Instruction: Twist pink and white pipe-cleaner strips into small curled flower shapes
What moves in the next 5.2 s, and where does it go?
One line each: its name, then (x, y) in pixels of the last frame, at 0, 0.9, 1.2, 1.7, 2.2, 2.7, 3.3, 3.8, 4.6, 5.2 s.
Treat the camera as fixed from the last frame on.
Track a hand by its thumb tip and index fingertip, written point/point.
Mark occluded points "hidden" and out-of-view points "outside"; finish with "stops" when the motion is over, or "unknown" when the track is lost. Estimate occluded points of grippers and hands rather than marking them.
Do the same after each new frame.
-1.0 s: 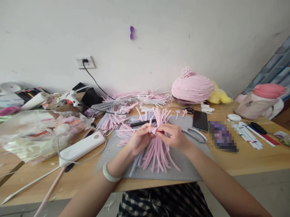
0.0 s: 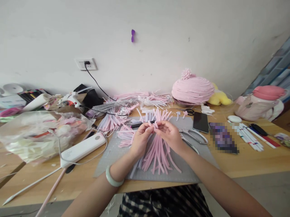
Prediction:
small pink pipe-cleaner flower: (153, 125) (156, 129) (154, 129) (155, 128) (154, 126) (155, 124) (158, 128) (161, 128) (156, 133) (155, 130)
left hand: (154, 127)/(153, 127) (153, 129)/(154, 128) (154, 129)/(153, 129) (154, 129)/(154, 129) (154, 129)/(152, 130) (153, 128)/(156, 129) (156, 135)/(153, 134) (154, 142)/(150, 141) (155, 140)/(154, 141) (157, 136)/(156, 133)
right hand: (155, 130)/(157, 126) (158, 130)/(158, 130) (159, 129)/(160, 130) (158, 127)/(158, 128) (153, 130)/(151, 125) (156, 129)/(154, 124) (157, 131)/(159, 133) (160, 130)/(160, 131) (155, 134)/(154, 134) (156, 131)/(155, 130)

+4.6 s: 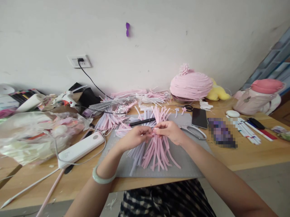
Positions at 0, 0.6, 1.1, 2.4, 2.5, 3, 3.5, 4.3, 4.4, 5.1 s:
left hand: (154, 137)/(153, 139) (156, 133)/(155, 130) (157, 133)/(158, 136) (155, 134)/(153, 136) (155, 132)/(150, 135) (151, 127)/(153, 135) (154, 135)/(153, 141) (156, 135)/(155, 139) (156, 134)/(155, 138) (157, 134)/(156, 141)

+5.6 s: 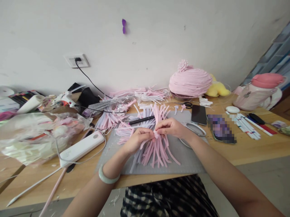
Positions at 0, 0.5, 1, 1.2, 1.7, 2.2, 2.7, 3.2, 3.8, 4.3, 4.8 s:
small pink pipe-cleaner flower: (156, 134) (160, 137) (154, 127) (154, 128) (154, 126) (154, 124) (152, 127) (152, 122) stops
left hand: (155, 135)/(154, 142) (157, 140)/(156, 145) (154, 131)/(154, 138) (155, 132)/(156, 138) (154, 127)/(151, 137) (153, 128)/(152, 126) (152, 129)/(150, 133) (151, 126)/(151, 128) (150, 128)/(151, 127) (151, 124)/(151, 127) (150, 125)/(150, 128)
right hand: (157, 132)/(156, 134) (156, 133)/(156, 137) (156, 128)/(152, 127) (155, 129)/(152, 129) (155, 126)/(155, 131) (155, 123)/(154, 128) (153, 125)/(151, 127) (154, 123)/(153, 121) (154, 123)/(151, 123) (154, 123)/(151, 123) (152, 124)/(152, 128)

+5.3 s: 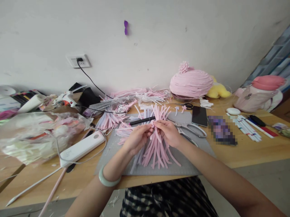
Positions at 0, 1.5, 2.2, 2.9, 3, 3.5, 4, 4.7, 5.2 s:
right hand: (154, 123)/(152, 127) (154, 125)/(151, 125) (154, 124)/(150, 121) (155, 128)/(153, 130) (155, 128)/(154, 131) (154, 126)/(159, 133) (152, 131)/(154, 133) (154, 126)/(155, 130) (154, 124)/(156, 128)

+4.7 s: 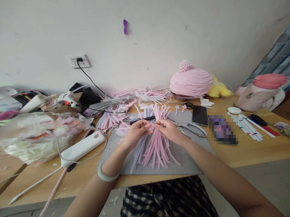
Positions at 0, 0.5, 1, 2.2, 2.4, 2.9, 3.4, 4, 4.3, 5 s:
small pink pipe-cleaner flower: (152, 127) (153, 127) (153, 126) (151, 129) (151, 130) (152, 138) (151, 135) (151, 127) (152, 126) (149, 124)
left hand: (152, 125)/(149, 126) (150, 127)/(151, 126) (149, 127)/(152, 125) (151, 126)/(147, 132) (152, 128)/(149, 134) (151, 135)/(155, 138) (152, 134)/(150, 138) (151, 126)/(150, 128) (154, 126)/(152, 128) (150, 122)/(149, 128)
right hand: (154, 126)/(155, 129) (154, 124)/(156, 128) (153, 126)/(152, 128) (151, 130)/(150, 131) (151, 131)/(150, 134) (152, 139)/(154, 141) (153, 136)/(157, 142) (152, 129)/(152, 132) stops

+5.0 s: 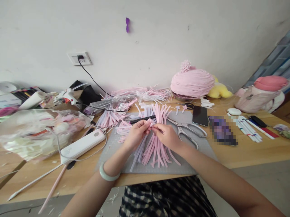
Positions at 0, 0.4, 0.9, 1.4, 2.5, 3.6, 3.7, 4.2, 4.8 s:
left hand: (151, 121)/(150, 127) (153, 123)/(151, 124) (152, 127)/(151, 130) (155, 125)/(150, 127) (150, 121)/(149, 130) (151, 124)/(151, 123) (153, 127)/(153, 125) (151, 123)/(152, 128) (152, 125)/(154, 121)

